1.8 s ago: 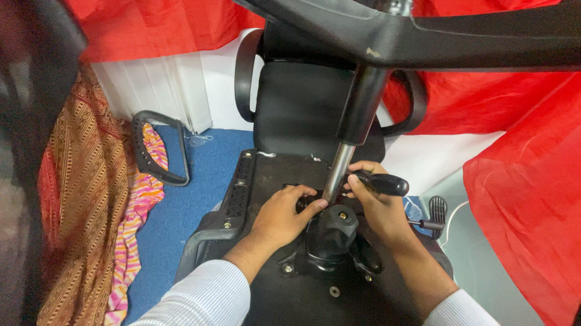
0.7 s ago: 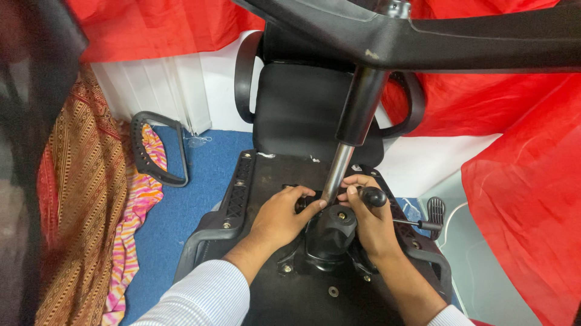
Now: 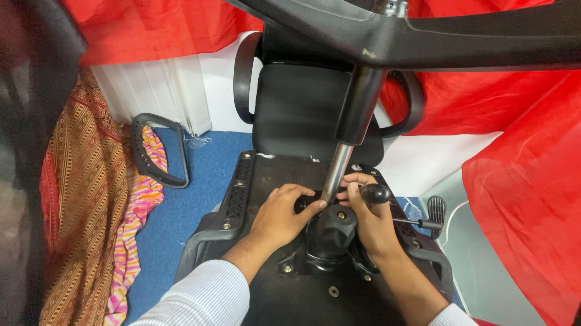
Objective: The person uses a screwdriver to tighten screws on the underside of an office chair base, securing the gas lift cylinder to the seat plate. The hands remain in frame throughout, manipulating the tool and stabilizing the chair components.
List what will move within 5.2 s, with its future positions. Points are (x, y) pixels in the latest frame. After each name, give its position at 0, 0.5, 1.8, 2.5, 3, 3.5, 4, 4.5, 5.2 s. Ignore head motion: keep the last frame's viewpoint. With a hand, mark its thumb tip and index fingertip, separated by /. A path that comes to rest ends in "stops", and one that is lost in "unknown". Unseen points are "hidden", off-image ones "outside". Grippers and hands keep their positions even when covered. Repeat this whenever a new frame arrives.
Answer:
black-handled screwdriver: (372, 193) (394, 160) (385, 154) (379, 154) stops
right hand: (351, 185)/(343, 181) (376, 153)/(367, 151) (378, 147)/(371, 152) (370, 149)/(358, 151) (369, 149)/(359, 150) (367, 149)/(358, 154) (365, 152)/(356, 155) (369, 148)/(363, 156) (367, 149)/(362, 155)

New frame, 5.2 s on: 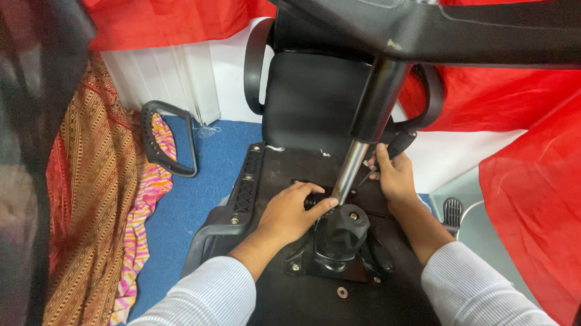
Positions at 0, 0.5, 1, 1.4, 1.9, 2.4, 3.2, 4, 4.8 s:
black-handled screwdriver: (391, 150) (382, 154) (381, 151) (379, 155) (381, 154) (380, 158) (383, 156) (382, 152) (382, 151)
right hand: (380, 146)/(374, 152) (391, 143)/(373, 156) (383, 146)/(394, 126) (385, 144)/(385, 141) (399, 135)/(385, 138) (389, 134)/(391, 126) (400, 120)/(392, 127) (399, 115)/(393, 122) (399, 121)/(394, 125)

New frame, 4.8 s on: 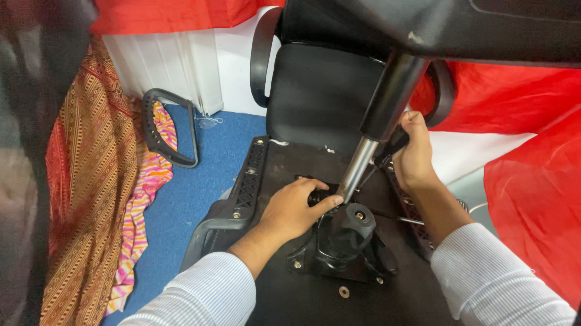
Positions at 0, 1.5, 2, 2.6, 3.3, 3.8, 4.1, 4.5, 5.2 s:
right hand: (407, 119)/(402, 123) (400, 129)/(390, 121) (397, 131)/(391, 118) (398, 134)/(398, 130) (401, 132)/(399, 118) (400, 132)/(394, 120) (389, 139)/(395, 128) (398, 139)/(398, 126) (399, 138)/(397, 124)

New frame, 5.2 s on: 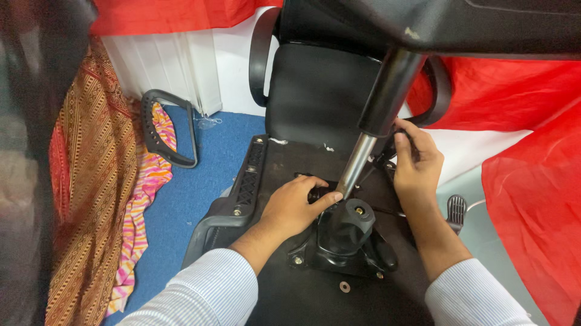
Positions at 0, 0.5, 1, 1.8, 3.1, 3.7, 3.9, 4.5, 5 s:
right hand: (399, 135)/(397, 121) (398, 133)/(397, 117) (398, 134)/(393, 124) (394, 137)/(399, 127) (403, 137)/(401, 126) (399, 139)/(403, 127) (404, 135)/(400, 120) (384, 151)/(405, 129) (382, 154)/(402, 134)

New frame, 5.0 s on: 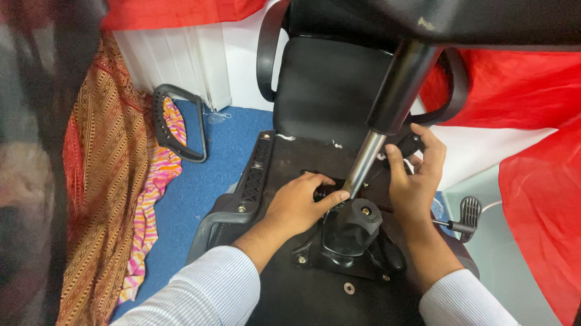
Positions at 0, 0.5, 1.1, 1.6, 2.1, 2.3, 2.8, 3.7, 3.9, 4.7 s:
right hand: (393, 151)/(414, 131) (397, 150)/(417, 130) (400, 146)/(418, 127) (401, 149)/(413, 131) (404, 143)/(413, 125) (400, 146)/(414, 129) (406, 145)/(417, 130) (400, 140)/(409, 123) (409, 137)/(414, 116) (420, 143)/(418, 125)

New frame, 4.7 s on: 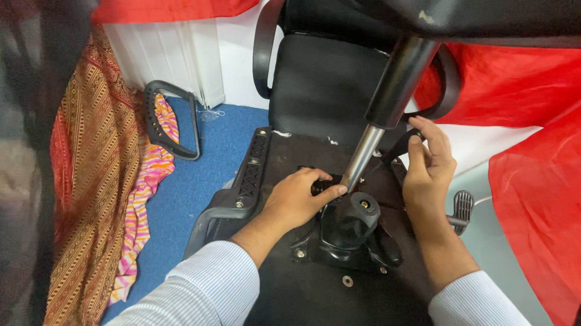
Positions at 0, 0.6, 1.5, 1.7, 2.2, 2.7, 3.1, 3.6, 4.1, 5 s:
right hand: (415, 139)/(413, 122) (404, 135)/(412, 117) (397, 135)/(416, 115) (410, 132)/(426, 108) (402, 133)/(420, 110) (404, 134)/(416, 114) (406, 136)/(421, 113) (403, 137)/(419, 118) stops

